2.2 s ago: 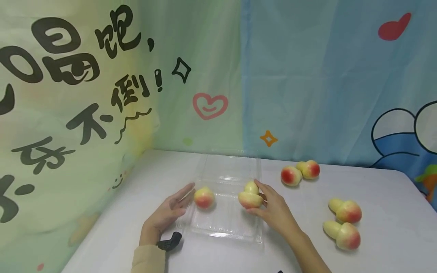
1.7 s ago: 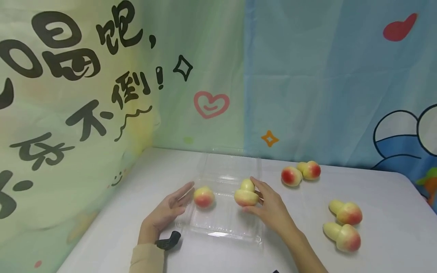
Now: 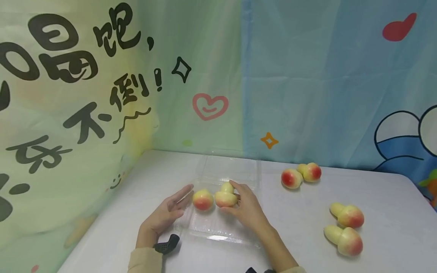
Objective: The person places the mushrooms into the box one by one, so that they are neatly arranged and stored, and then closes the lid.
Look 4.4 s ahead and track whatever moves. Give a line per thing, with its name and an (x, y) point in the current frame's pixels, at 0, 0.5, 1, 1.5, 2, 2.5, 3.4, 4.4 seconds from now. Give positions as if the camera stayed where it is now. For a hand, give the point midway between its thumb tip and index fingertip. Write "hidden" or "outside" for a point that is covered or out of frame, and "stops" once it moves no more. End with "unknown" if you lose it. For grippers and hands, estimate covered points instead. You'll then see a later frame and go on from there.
right hand: (231, 193) (228, 194) (229, 196) (231, 197) (231, 199) (232, 199) (231, 200) (229, 202)

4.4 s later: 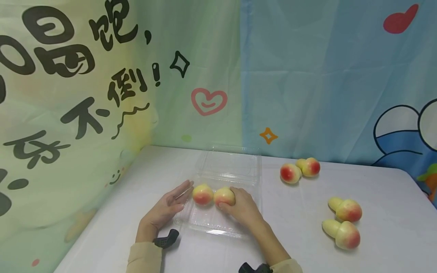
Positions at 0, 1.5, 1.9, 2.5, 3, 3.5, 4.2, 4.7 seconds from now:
right hand: (228, 198) (235, 179) (263, 166) (293, 165) (297, 169) stops

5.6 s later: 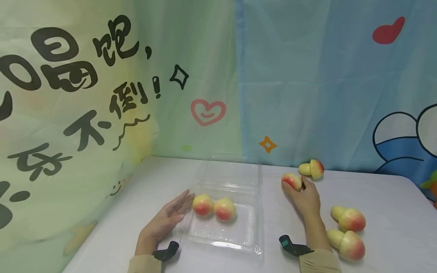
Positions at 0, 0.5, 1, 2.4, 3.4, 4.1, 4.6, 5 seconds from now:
yellow and red toy mushroom: (292, 182) (292, 184) (291, 182) (285, 184) (278, 179) (264, 184) (255, 189) (251, 193)
right hand: (298, 178) (297, 179) (297, 177) (289, 178) (282, 175) (268, 180) (258, 186) (254, 189)

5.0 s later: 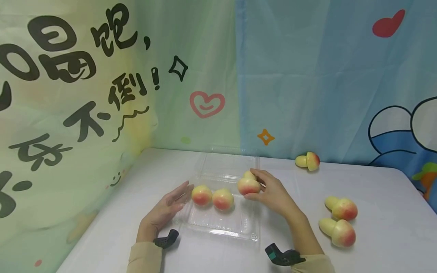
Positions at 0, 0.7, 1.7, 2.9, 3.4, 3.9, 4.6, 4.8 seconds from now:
yellow and red toy mushroom: (249, 184) (244, 193) (242, 199) (240, 201) (240, 204) stops
right hand: (252, 181) (247, 189) (244, 195) (246, 199) stops

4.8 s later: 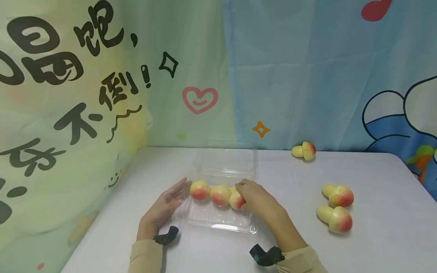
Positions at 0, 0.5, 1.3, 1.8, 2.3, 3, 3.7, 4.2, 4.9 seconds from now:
right hand: (244, 196) (249, 185) (291, 149) (308, 146) (308, 146) (308, 144) (306, 146) stops

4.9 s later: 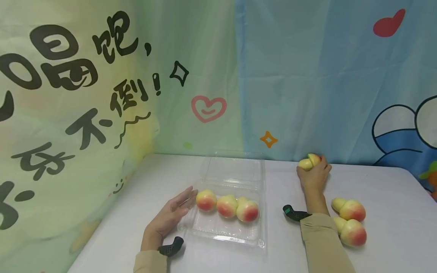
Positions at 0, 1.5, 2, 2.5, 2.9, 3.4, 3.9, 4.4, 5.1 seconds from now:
yellow and red toy mushroom: (310, 162) (304, 171) (300, 177) (297, 183) (296, 182) (295, 182) (296, 177) (294, 176) (280, 175)
right hand: (314, 160) (308, 170) (304, 176) (302, 181) (300, 182) (299, 181) (300, 177) (298, 175) (283, 173)

